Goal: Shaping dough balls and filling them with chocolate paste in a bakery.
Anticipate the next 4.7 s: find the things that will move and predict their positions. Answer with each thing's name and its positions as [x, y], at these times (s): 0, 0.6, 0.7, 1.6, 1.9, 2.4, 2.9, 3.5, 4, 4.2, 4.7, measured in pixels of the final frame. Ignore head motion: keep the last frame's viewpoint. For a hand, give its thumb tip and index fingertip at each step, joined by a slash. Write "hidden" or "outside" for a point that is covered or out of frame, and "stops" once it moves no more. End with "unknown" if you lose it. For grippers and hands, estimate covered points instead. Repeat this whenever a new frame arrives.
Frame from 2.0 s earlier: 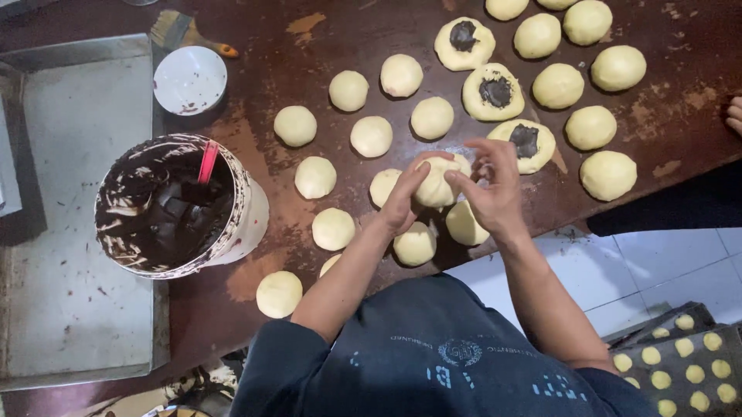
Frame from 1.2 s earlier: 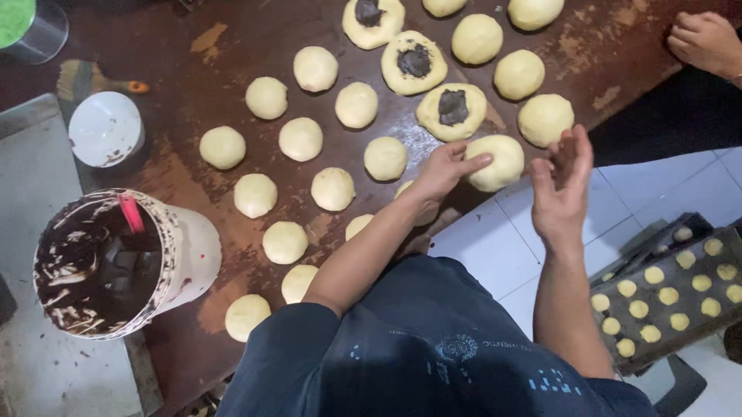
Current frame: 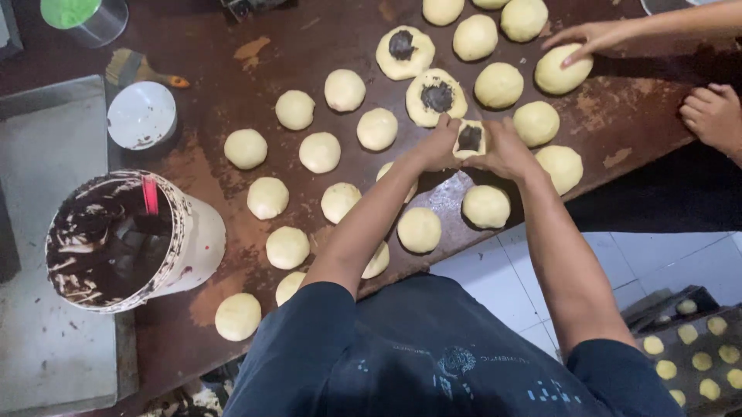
chocolate-filled dough ball: [468, 139] [423, 175] [386, 194] [360, 192] [365, 185] [360, 194] [361, 196] [350, 182] [397, 180] [432, 174] [469, 157]
left hand: [464, 168]/[460, 124] [399, 153]/[390, 124] [364, 151]/[400, 165] [339, 178]/[370, 180] [353, 175]/[369, 167] [348, 171]/[378, 172] [353, 175]/[376, 175] [321, 166]/[355, 155] [395, 179]/[399, 167] [429, 166]/[434, 161] [464, 173]/[454, 123]
right hand: [467, 168]/[481, 126] [444, 178]/[446, 169] [399, 203]/[397, 183] [366, 206]/[365, 177] [369, 197]/[368, 181] [367, 189]/[368, 179] [365, 190]/[368, 180] [366, 183]/[375, 146] [409, 177]/[409, 168] [443, 164]/[460, 144] [497, 147]/[495, 134]

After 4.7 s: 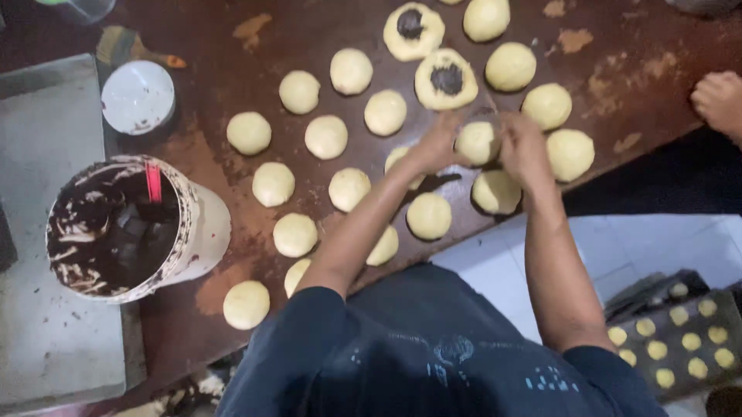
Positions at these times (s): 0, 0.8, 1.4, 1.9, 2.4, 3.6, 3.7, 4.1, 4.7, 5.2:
chocolate-filled dough ball: [477, 142] [475, 123] stops
chocolate-filled dough ball: [445, 79] [445, 79] [440, 58] [430, 143] [404, 177] [394, 163] [394, 160] [395, 157] [389, 164] [383, 158]
left hand: [470, 158]/[460, 105] [439, 121]/[407, 49] [447, 79]/[444, 47] [388, 87]/[425, 83] [392, 153]/[415, 156] [396, 151]/[397, 137] [393, 149]/[396, 136] [390, 145]/[406, 139] [357, 136]/[401, 144] [386, 141]/[390, 130]
right hand: [506, 132]/[504, 118] [463, 113]/[469, 48] [438, 76]/[447, 51] [444, 140]/[443, 135] [399, 177]/[421, 142] [403, 163]/[410, 149] [405, 157]/[410, 150] [408, 152]/[407, 145] [388, 158]/[390, 149] [394, 152]/[396, 141]

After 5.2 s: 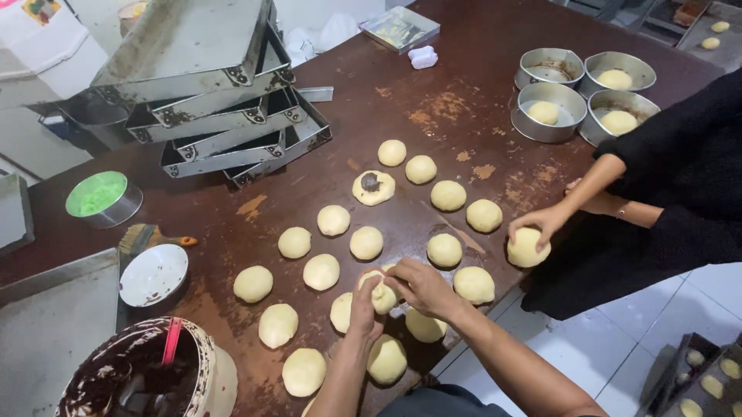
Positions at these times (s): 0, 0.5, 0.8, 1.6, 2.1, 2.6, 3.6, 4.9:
chocolate-filled dough ball: [379, 292] [386, 283] [389, 291] [398, 281] [409, 268] [419, 239] [415, 225] [415, 225]
chocolate-filled dough ball: [373, 186] [373, 186] [373, 186] [373, 186] [373, 186] [373, 186] [373, 186] [365, 313]
left hand: [379, 277]/[380, 268] [360, 267]/[365, 254] [379, 274]/[379, 267] [355, 268]/[384, 246] [400, 269]/[408, 262] [379, 253]/[352, 238] [369, 214]/[353, 168] [357, 293]/[382, 297]
right hand: [388, 284]/[387, 275] [396, 281]/[393, 272] [390, 287]/[391, 279] [411, 263]/[410, 264] [414, 268]/[418, 249] [427, 237]/[432, 220] [390, 218]/[398, 172] [362, 338]/[369, 302]

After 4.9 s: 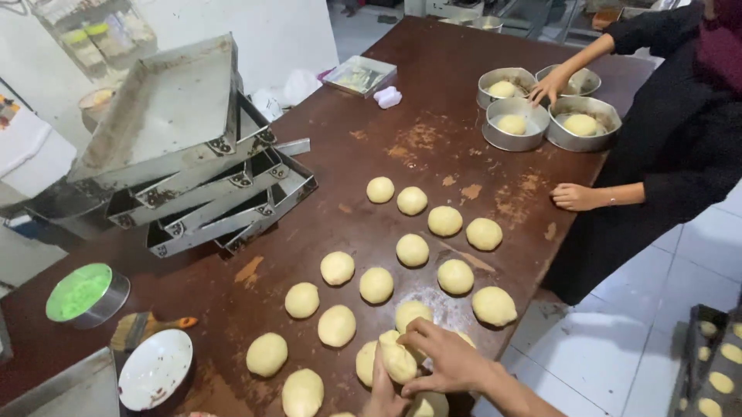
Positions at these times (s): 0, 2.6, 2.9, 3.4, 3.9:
chocolate-filled dough ball: [397, 358] [391, 407] [390, 411] [388, 387] [391, 372]
left hand: [380, 339]/[406, 336] [359, 408]/[383, 400] [378, 391]/[384, 376] [369, 377]/[380, 357] [365, 383]/[369, 352]
right hand: [405, 387]/[401, 346] [407, 411]/[399, 394] [398, 406]/[394, 390] [395, 395]/[392, 379] [402, 374]/[397, 358]

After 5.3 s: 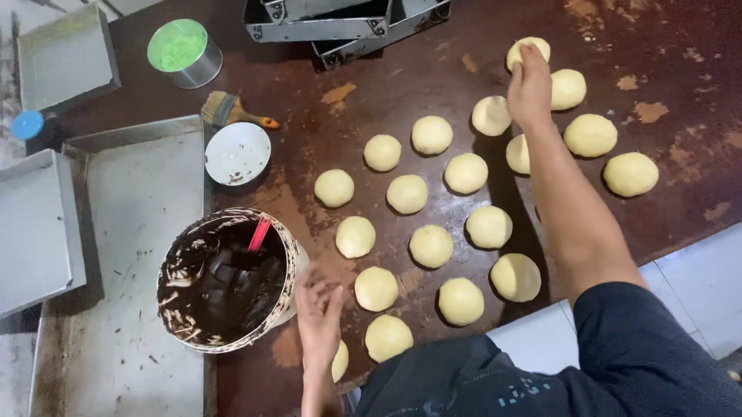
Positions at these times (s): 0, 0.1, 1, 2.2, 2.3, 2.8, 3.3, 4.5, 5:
pale yellow dough ball: [336, 360] [336, 360] [321, 364] [320, 358] [318, 358] [676, 248] [635, 240] stops
pale yellow dough ball: [631, 174] [631, 174] [631, 174] [631, 174] [631, 174] [631, 174] [631, 174] [607, 200] [608, 189]
left hand: [341, 293]/[315, 268] [353, 302]/[334, 279] [338, 352]/[324, 338] [336, 370]/[322, 338] [335, 371]/[319, 337] [670, 269]/[687, 224] [617, 259]/[610, 220] [517, 253]/[508, 215] [509, 245]/[499, 210]
right hand: [516, 66]/[522, 50] [481, 82]/[481, 66] [452, 297]/[445, 280] [464, 312]/[475, 275] [499, 312]/[513, 277] outside [693, 242]/[717, 214] [586, 217]/[581, 185] [553, 218]/[543, 189]

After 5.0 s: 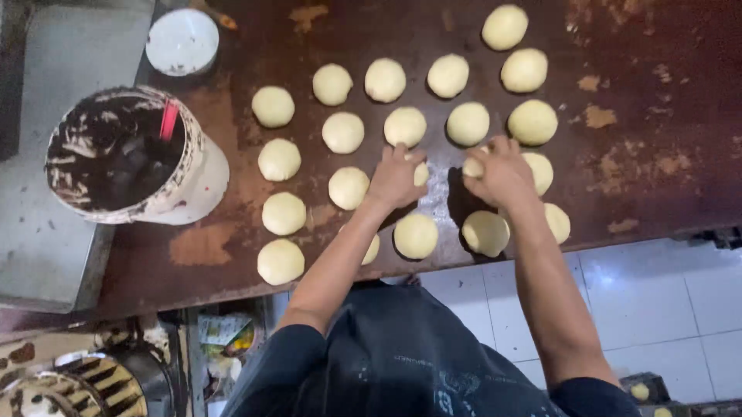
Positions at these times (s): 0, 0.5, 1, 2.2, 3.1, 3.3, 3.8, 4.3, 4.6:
chocolate-filled dough ball: [478, 167] [462, 158] stops
pale yellow dough ball: [504, 27] [504, 27] [504, 27] [504, 27] outside [574, 11] [546, 43] [540, 60] [540, 60]
pale yellow dough ball: [524, 70] [524, 70] [524, 70] [492, 40] [490, 56] stops
pale yellow dough ball: [532, 122] [532, 122] [533, 113] [504, 105] stops
left hand: [424, 192]/[425, 156] [432, 184]/[426, 145] [446, 176]/[437, 142] [287, 334]/[278, 334] [347, 326]/[329, 330] [341, 325]/[322, 327] [345, 352]/[327, 354] [262, 274]/[221, 269] [293, 265]/[261, 250]
right hand: [472, 174]/[470, 143] [486, 175]/[484, 153] [524, 131]/[548, 89] [486, 56]/[490, 23] [539, 7]/outside [559, 27]/outside [546, 38]/[549, 21] [597, 138]/[593, 124] [578, 222]/[578, 209]

